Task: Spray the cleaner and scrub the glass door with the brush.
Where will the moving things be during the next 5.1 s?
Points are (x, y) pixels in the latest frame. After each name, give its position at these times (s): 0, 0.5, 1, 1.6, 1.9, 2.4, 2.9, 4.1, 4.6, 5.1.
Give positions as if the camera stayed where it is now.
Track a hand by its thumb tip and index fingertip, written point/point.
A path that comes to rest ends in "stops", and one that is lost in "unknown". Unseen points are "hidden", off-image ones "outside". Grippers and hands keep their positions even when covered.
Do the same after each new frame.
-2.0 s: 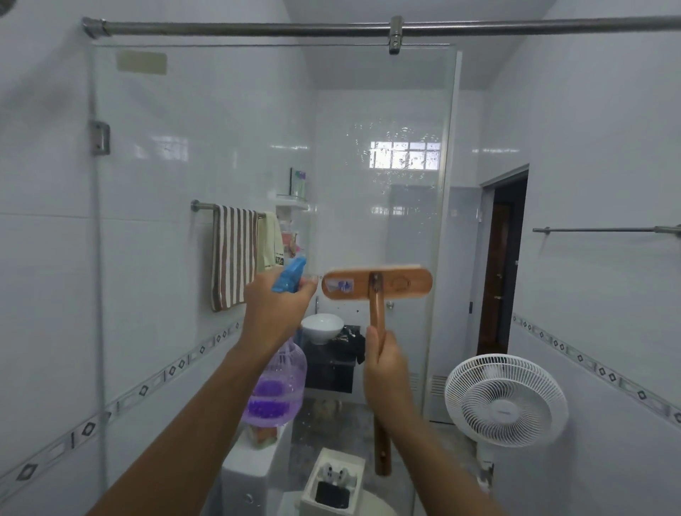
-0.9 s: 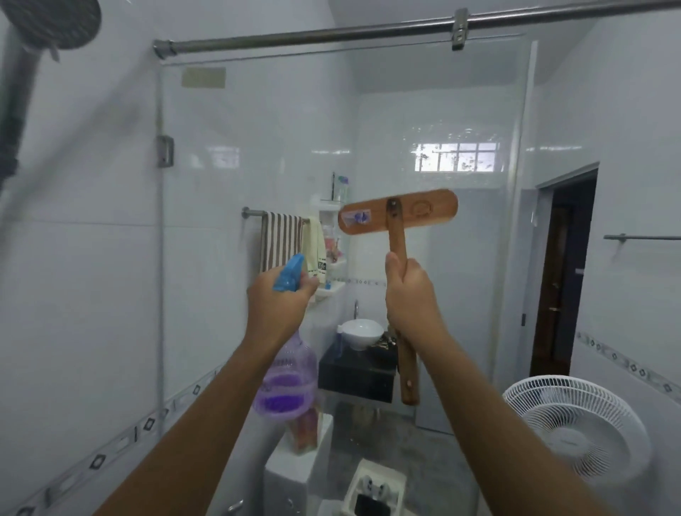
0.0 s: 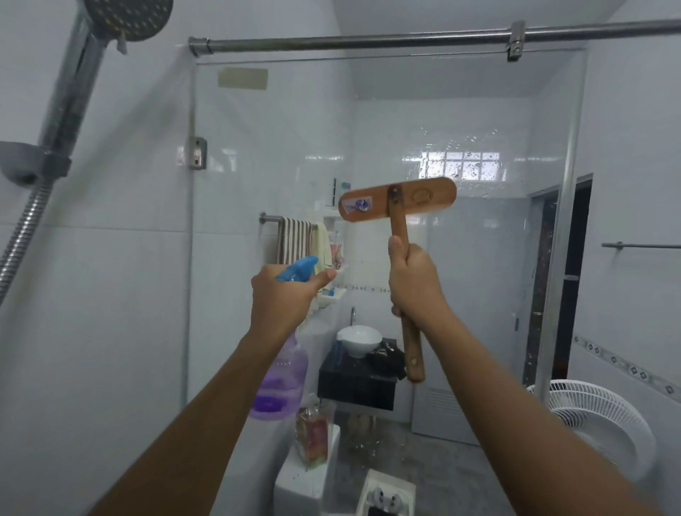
purple spray bottle with blue trigger: (282, 369) (262, 374) (224, 384) (179, 400) (175, 396) (168, 370) (141, 392) (214, 406) (280, 404) (303, 406)
wooden T-shaped scrub brush: (399, 234) (355, 285) (328, 308) (299, 291) (300, 278) (289, 270) (236, 324) (348, 291) (421, 230) (428, 241)
left hand: (328, 263)/(310, 274) (301, 273)/(289, 283) (260, 279)/(251, 291) (227, 288)/(210, 305) (223, 283)/(206, 299) (206, 259)/(195, 273) (174, 278)/(165, 286) (254, 299)/(248, 312) (323, 310)/(311, 317) (356, 308)/(339, 308)
right hand: (395, 234)/(387, 258) (347, 292)/(341, 308) (320, 317)/(314, 334) (293, 295)/(289, 313) (294, 281)/(290, 297) (281, 274)/(277, 293) (226, 333)/(222, 346) (340, 296)/(331, 317) (415, 229)/(406, 255) (424, 241)/(414, 266)

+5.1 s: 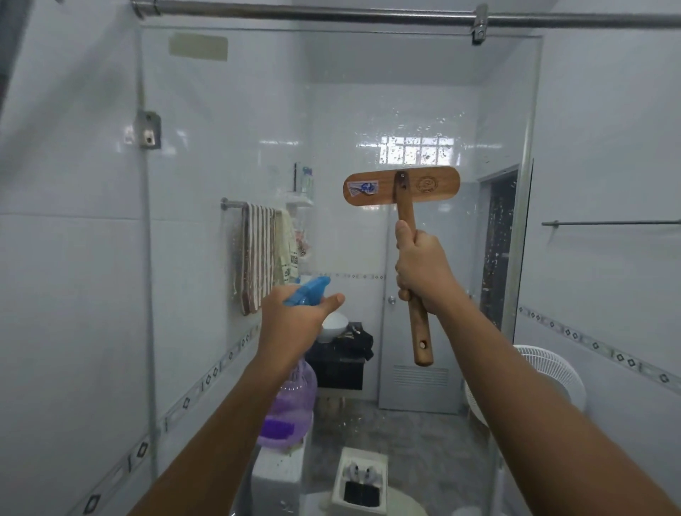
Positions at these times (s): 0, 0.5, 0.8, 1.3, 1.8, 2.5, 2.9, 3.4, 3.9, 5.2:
purple spray bottle with blue trigger: (291, 392) (296, 393) (290, 421) (342, 443) (396, 470) (407, 467) (405, 468) (402, 479) (394, 504) (341, 510)
wooden T-shaped scrub brush: (405, 220) (403, 245) (395, 363) (439, 286) (490, 283) (488, 295) (463, 381) (464, 306) (464, 355) (403, 445)
left hand: (339, 290)/(321, 291) (342, 291)/(327, 296) (333, 311)/(318, 312) (372, 333)/(366, 339) (421, 363)/(407, 365) (443, 368)/(418, 377) (432, 367)/(411, 374) (420, 376)/(401, 376) (408, 392)/(394, 392) (351, 397)/(343, 411)
right hand: (402, 220)/(392, 246) (397, 247)/(389, 274) (388, 373)/(377, 390) (432, 290)/(423, 319) (484, 286)/(479, 315) (485, 298)/(481, 324) (464, 398)/(450, 407) (461, 316)/(447, 333) (461, 368)/(453, 390) (402, 462)/(397, 484)

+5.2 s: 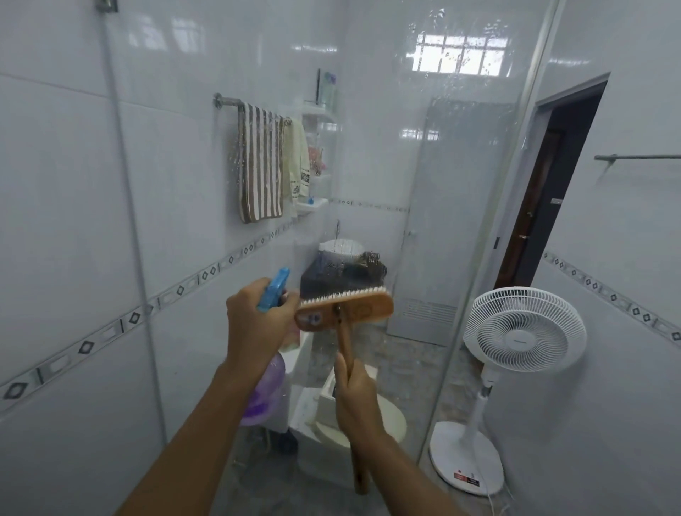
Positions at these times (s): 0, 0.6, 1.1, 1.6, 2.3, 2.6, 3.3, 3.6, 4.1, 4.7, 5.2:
purple spray bottle with blue trigger: (266, 378) (285, 389) (322, 405) (341, 391) (292, 402) (217, 409) (165, 371) (175, 366) (161, 368) (155, 370) (123, 353)
wooden T-shaped scrub brush: (345, 342) (346, 300) (445, 206) (451, 272) (373, 272) (308, 270) (274, 201) (274, 201) (269, 307) (264, 292) (219, 168)
left hand: (294, 290)/(284, 301) (313, 297)/(303, 304) (379, 317)/(361, 320) (386, 293)/(367, 299) (320, 314)/(311, 320) (266, 316)/(259, 325) (213, 281)/(206, 298) (220, 280)/(217, 297) (188, 273)/(189, 297) (193, 280)/(186, 294) (171, 257)/(162, 268)
right hand: (339, 354)/(332, 372) (341, 313)/(339, 329) (442, 214)/(431, 240) (444, 286)/(435, 307) (365, 282)/(356, 299) (300, 276)/(296, 296) (266, 205)/(263, 231) (267, 203)/(264, 228) (257, 318)/(256, 334) (251, 298)/(250, 314) (207, 167)/(212, 191)

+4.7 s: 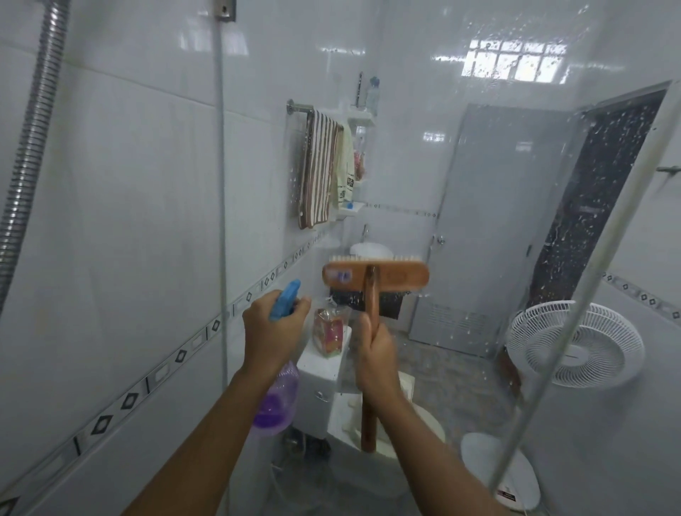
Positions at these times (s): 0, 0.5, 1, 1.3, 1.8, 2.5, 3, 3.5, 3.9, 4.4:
purple spray bottle with blue trigger: (276, 387) (248, 370) (223, 365) (216, 366) (216, 373) (224, 381) (214, 367) (237, 365) (285, 362) (368, 304)
wooden T-shaped scrub brush: (371, 309) (343, 183) (324, 192) (295, 306) (292, 220) (348, 194) (299, 268) (332, 232) (388, 344) (507, 135)
left hand: (305, 295)/(299, 309) (286, 271)/(280, 283) (265, 264)/(253, 278) (233, 275)/(228, 291) (235, 277)/(232, 293) (265, 283)/(254, 297) (247, 275)/(237, 288) (267, 275)/(259, 284) (316, 271)/(307, 286) (416, 218)/(405, 231)
right hand: (362, 314)/(353, 329) (334, 182)/(330, 205) (316, 194)/(314, 215) (288, 316)/(286, 328) (282, 229)/(281, 245) (340, 198)/(332, 221) (289, 280)/(285, 292) (324, 240)/(317, 258) (380, 356)/(368, 370) (503, 132)/(482, 168)

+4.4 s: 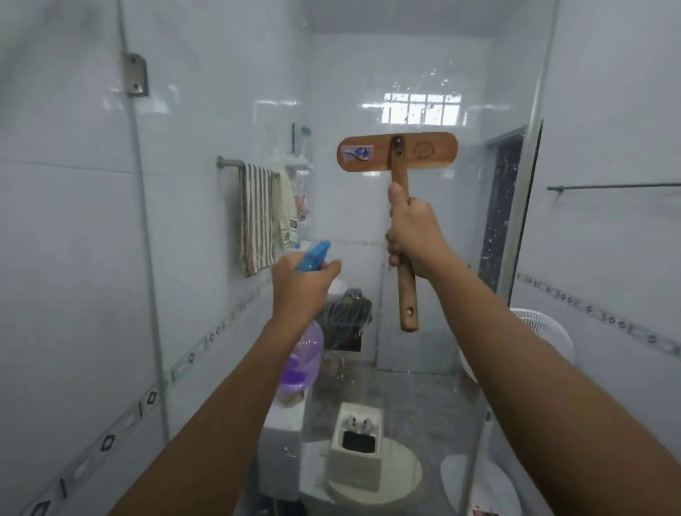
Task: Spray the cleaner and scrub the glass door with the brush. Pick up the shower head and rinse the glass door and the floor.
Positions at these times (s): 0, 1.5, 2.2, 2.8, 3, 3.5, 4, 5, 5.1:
purple spray bottle with blue trigger: (302, 351) (272, 375) (292, 414) (353, 499) outside outside outside outside outside
wooden T-shaped scrub brush: (400, 185) (354, 355) (356, 330) (353, 425) (332, 492) outside outside outside outside
left hand: (337, 262)/(328, 276) (295, 276)/(287, 289) (301, 321)/(295, 331) (293, 409)/(289, 429) (272, 503)/outside outside outside outside outside
right hand: (396, 183)/(386, 213) (346, 365)/(336, 381) (346, 347)/(335, 358) (345, 441)/(340, 458) (323, 505)/outside outside outside outside outside

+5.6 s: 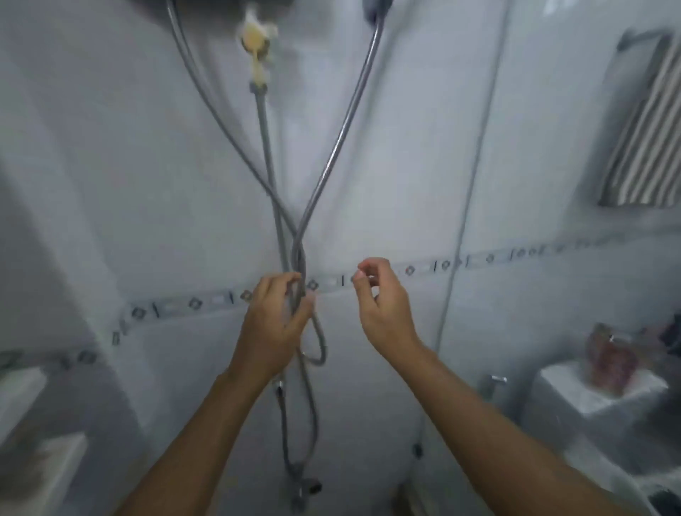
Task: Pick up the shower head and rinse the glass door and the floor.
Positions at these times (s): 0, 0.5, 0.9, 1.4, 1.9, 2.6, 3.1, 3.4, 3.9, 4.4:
chrome handheld shower head: hidden outside outside outside (360, 217) (358, 340) (369, 337) (376, 338) (511, 298) outside
flexible metal shower hose: (300, 245) (338, 140) (343, 129) (394, 154) (311, 388) (308, 418) (315, 410) (319, 410) (403, 386) (551, 363)
chrome water valve lever: (288, 366) (288, 366) (288, 366) (288, 366) (288, 366) (280, 381) stops
left hand: (309, 295)/(300, 280) (353, 142)/(328, 138) (344, 137)/(338, 143) (396, 149)/(387, 180) (313, 358)/(297, 395) (290, 390)/(285, 408) (287, 392)/(287, 411) (292, 392)/(293, 412) (409, 360)/(384, 401) (547, 334)/(507, 378)
right hand: (359, 273)/(358, 271) outside outside outside (365, 231)/(352, 256) (364, 359)/(353, 380) (371, 359)/(362, 378) (377, 359)/(369, 380) (499, 324)/(490, 346) outside

